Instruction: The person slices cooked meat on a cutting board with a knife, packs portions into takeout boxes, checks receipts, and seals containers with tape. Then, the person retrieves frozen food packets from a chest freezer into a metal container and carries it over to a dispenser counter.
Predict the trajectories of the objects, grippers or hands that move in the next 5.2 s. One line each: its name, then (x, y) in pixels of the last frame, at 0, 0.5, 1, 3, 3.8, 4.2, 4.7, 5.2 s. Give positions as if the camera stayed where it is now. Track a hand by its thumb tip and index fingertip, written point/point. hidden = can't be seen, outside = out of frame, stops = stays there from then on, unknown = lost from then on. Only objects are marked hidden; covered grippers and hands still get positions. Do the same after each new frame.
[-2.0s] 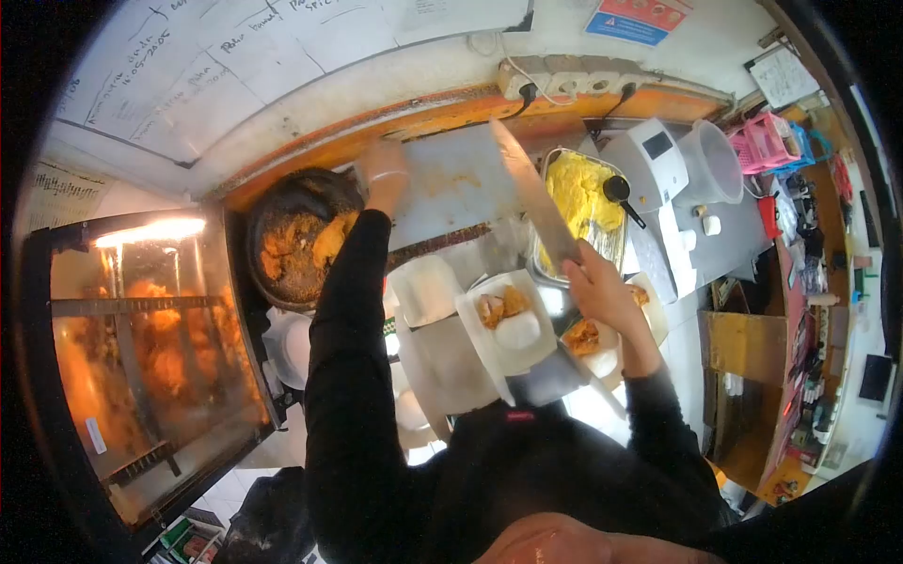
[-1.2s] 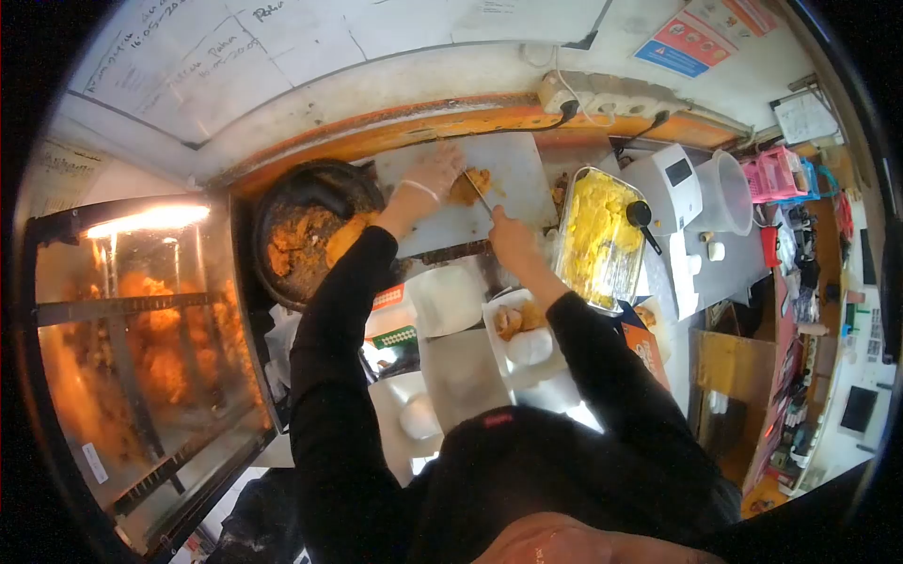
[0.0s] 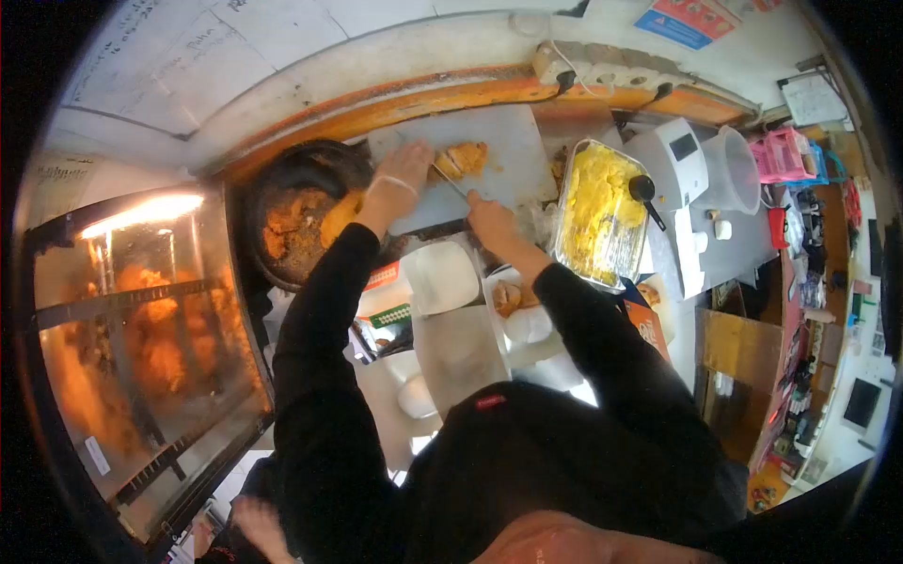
long kitchen knife: (451, 183) (479, 173) (490, 166) (641, 261) (585, 219) (519, 159) (469, 176) (461, 178)
fried chicken piece: (460, 161) (473, 155) (478, 153) (431, 282) (458, 330) stops
golden fried fillet: (336, 223) (336, 223) (336, 223) (336, 223) (335, 221) (473, 168) (469, 171) (464, 168)
left hand: (415, 177)/(427, 151) (446, 169)/(465, 139) (455, 159)/(475, 126) (481, 303)/(473, 297) (340, 247)/(322, 215) (460, 183)/(444, 166) (435, 173)/(450, 140) (428, 176)/(441, 141)
right hand: (470, 214)/(474, 207) (498, 213)/(500, 203) (510, 198)/(514, 191) (653, 326)/(647, 313) (616, 295)/(616, 272) (545, 218)/(550, 209) (494, 213)/(496, 204) (486, 207)/(488, 200)

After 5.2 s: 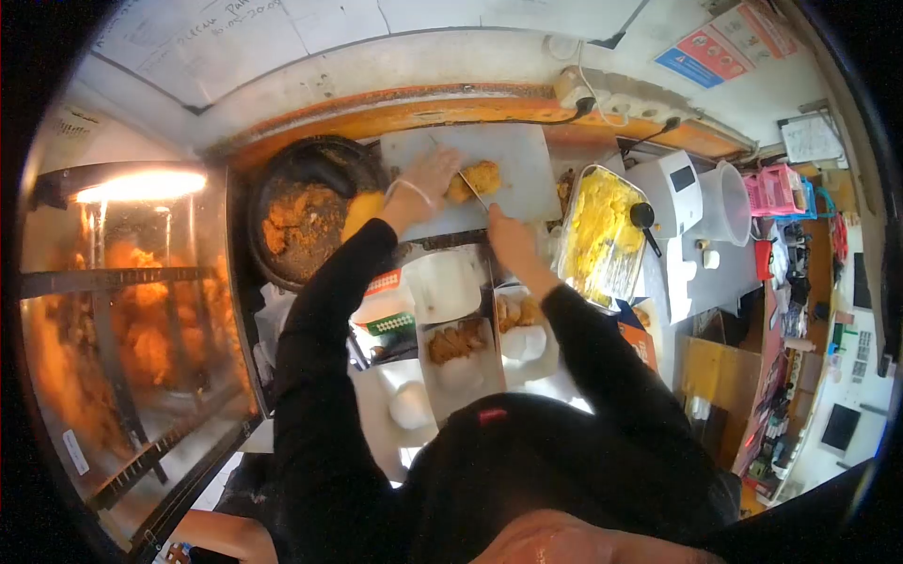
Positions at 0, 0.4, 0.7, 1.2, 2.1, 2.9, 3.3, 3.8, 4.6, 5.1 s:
long kitchen knife: (473, 190) (459, 196) (486, 186) (503, 196) (597, 228) (597, 271) (595, 284) (590, 227) (487, 195) (476, 191)
golden fried fillet: (474, 180) (471, 182) (483, 177) (491, 182) (488, 173) (355, 358) (394, 378) stops
golden fried fillet: (361, 213) (361, 213) (361, 213) (361, 213) (361, 213) (361, 213) (361, 213) (384, 184) (483, 184) (481, 181)
left hand: (441, 185)/(458, 152) (431, 200)/(445, 164) (457, 185)/(475, 149) (483, 185)/(502, 158) (499, 179)/(501, 168) (408, 404)/(388, 390) (395, 335)/(368, 311) (394, 209)/(374, 202) (453, 178)/(476, 148) (451, 181)/(466, 147)
right hand: (495, 222)/(498, 215) (489, 231)/(489, 220) (512, 225)/(511, 216) (521, 234)/(522, 225) (614, 291)/(615, 290) (625, 356)/(614, 341) (621, 361)/(612, 345) (610, 297)/(604, 281) (507, 230)/(510, 219) (499, 227)/(501, 220)

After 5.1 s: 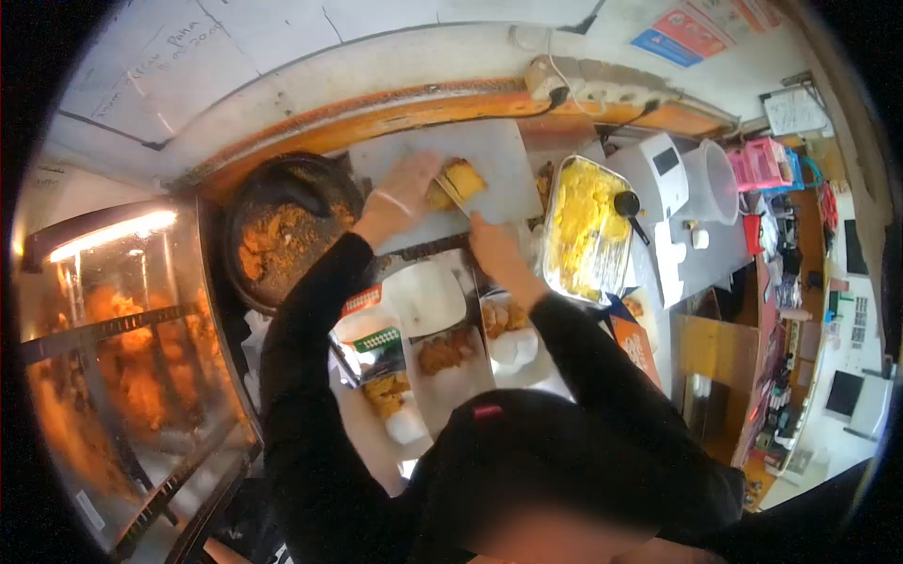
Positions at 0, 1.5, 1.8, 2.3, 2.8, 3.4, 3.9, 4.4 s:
long kitchen knife: (451, 195) (503, 179) (527, 192) (513, 187) (461, 190) stops
golden fried fillet: (456, 185) (459, 183) (459, 187) (455, 186) (293, 373) (336, 453) (345, 491) (360, 538)
left hand: (424, 188)/(436, 151) (457, 162)/(476, 129) (470, 188)/(489, 174) (452, 191)/(465, 178) (321, 389)/(283, 337) (351, 448)/(324, 447) (338, 513)/(323, 496) outside/(451, 555)
right hand: (478, 230)/(480, 223) (526, 223)/(531, 219) (545, 243)/(552, 246) (534, 238)/(543, 230) (506, 300)/(503, 267) (592, 461)/(590, 447) (511, 560)/(514, 556) (286, 359)/(280, 360)

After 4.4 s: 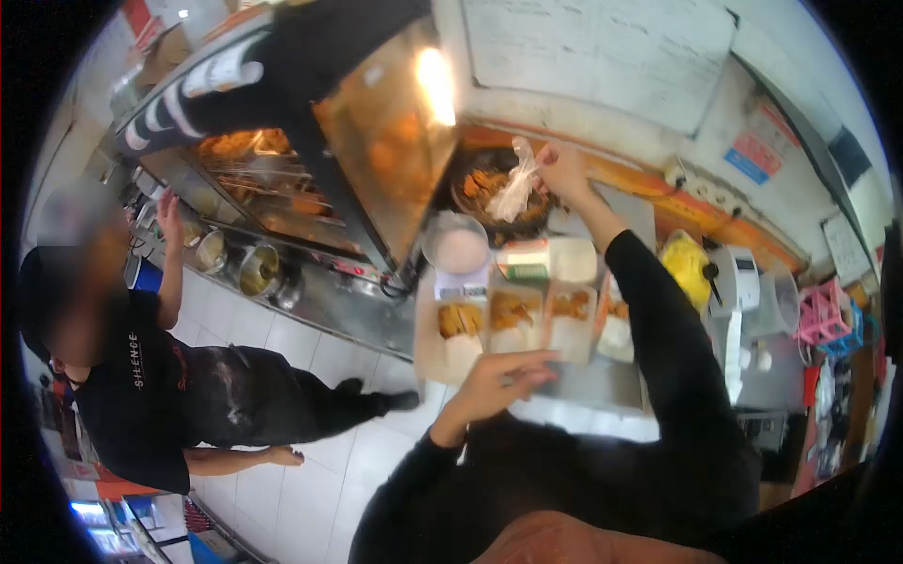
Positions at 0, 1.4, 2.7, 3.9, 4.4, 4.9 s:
orange takeout box: hidden hidden (652, 372) (789, 372) stops
orange takeout box: (700, 366) (700, 366) (691, 370) (800, 376) stops
printed order receipt: hidden (500, 188) hidden hidden (818, 356) (828, 386)
printed order receipt: hidden (635, 210) hidden hidden (825, 370) (828, 381)
left hand: (537, 380)/(548, 355) (522, 273)/(500, 167) (658, 371)/(649, 359) (795, 369)/(799, 352) (818, 373)/(819, 343) (825, 396)/(832, 374)
right hand: (541, 166)/(539, 163) (632, 260)/(643, 192) (705, 372)/(703, 372) (809, 388)/(811, 387) (823, 378)/(829, 363) (827, 387)/(825, 388)

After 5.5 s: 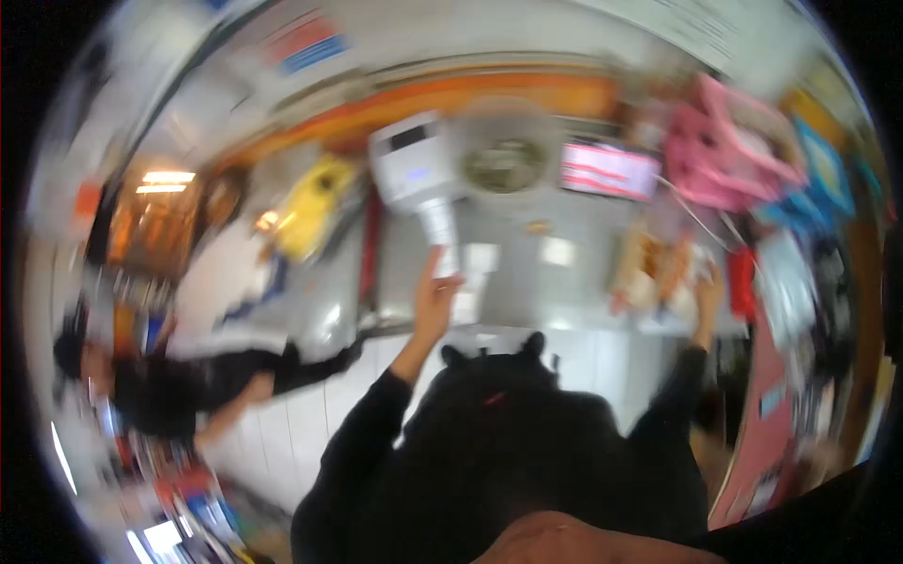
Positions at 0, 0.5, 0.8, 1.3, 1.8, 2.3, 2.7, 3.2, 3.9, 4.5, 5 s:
fried chicken piece: hidden hidden hidden (218, 278) (218, 278) (218, 278) (218, 278) (218, 278) (235, 293) (256, 311) hidden
blue and orange takeout box: (261, 272) (261, 272) (261, 272) (261, 272) (261, 272) (261, 272) (261, 272) (256, 275) (278, 276) (296, 297) (553, 314)
blue and orange takeout box: (240, 282) (240, 282) (240, 282) (240, 282) (240, 282) (240, 282) (240, 282) (236, 285) (260, 300) (258, 319) (497, 309)
printed order receipt: hidden hidden hidden hidden (87, 318) (102, 306) (125, 301) (220, 260) hidden hidden hidden
left hand: (458, 281)/(439, 252) (279, 335)/(272, 324) (164, 313)/(156, 308) (108, 310)/(105, 309) (125, 325)/(123, 324) (213, 383)/(212, 383) (201, 360)/(201, 358) (208, 276)/(215, 279) (243, 305)/(245, 303) (232, 311)/(240, 294) (479, 298)/(487, 289)
right hand: (702, 277)/(707, 260) (480, 220)/(479, 211) (263, 278)/(264, 277) (250, 273)/(255, 260) (158, 299)/(161, 294) (99, 313)/(107, 305) (117, 285)/(121, 280) (235, 267)/(242, 250) (270, 270)/(273, 268) (295, 292)/(304, 271) (571, 314)/(581, 305)

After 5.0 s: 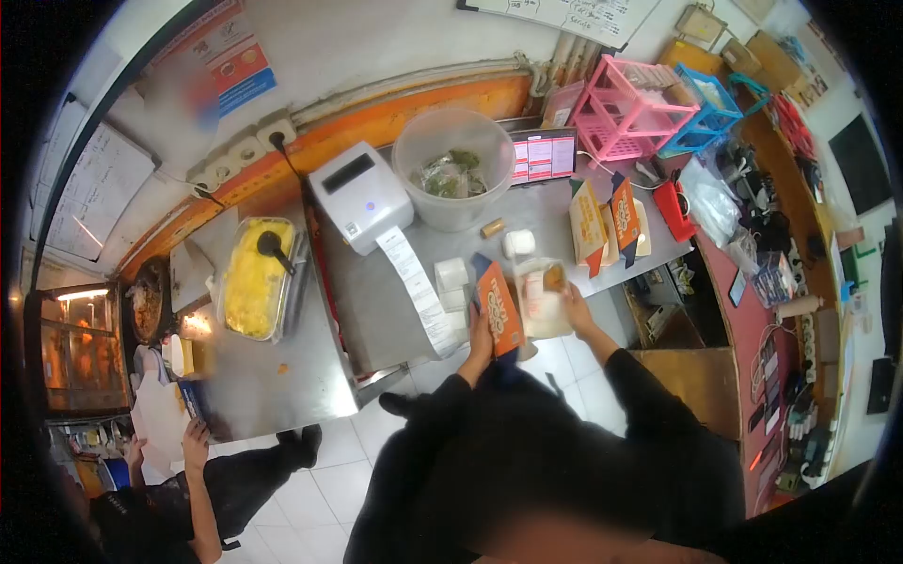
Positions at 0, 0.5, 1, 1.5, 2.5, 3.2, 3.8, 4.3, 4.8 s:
golden fried fillet: (238, 349) (238, 349) (238, 349) (238, 349) (238, 349) (238, 349) (223, 383) (331, 336) (464, 273)
blue and orange takeout box: (543, 296) (548, 251) stops
blue and orange takeout box: (497, 310) (502, 272) stops
blue and orange takeout box: (176, 409) (176, 409) (176, 409) (176, 409) (176, 409) (176, 409) (254, 396) (351, 363) (435, 292)
blue and orange takeout box: (152, 423) (152, 423) (152, 423) (152, 423) (152, 423) (152, 423) (221, 402) (310, 372) (350, 308)
printed order receipt: hidden hidden hidden (226, 409) (196, 460) (228, 393) (231, 392) (330, 349) (458, 276)
left hand: (480, 305)/(476, 297) (483, 284)/(476, 274) (311, 443)/(312, 433) (264, 477)/(264, 468) (239, 479)/(239, 471) (179, 465)/(186, 445) (209, 420)/(214, 414) (297, 402)/(303, 391) (354, 352)/(361, 345)
right hand: (562, 288)/(563, 279) (563, 225)/(567, 221) (308, 349)/(302, 343) (246, 403)/(243, 391) (182, 466)/(189, 457) (235, 400)/(236, 375) (239, 389)/(242, 378) (355, 348)/(363, 331) (476, 316)/(476, 296)

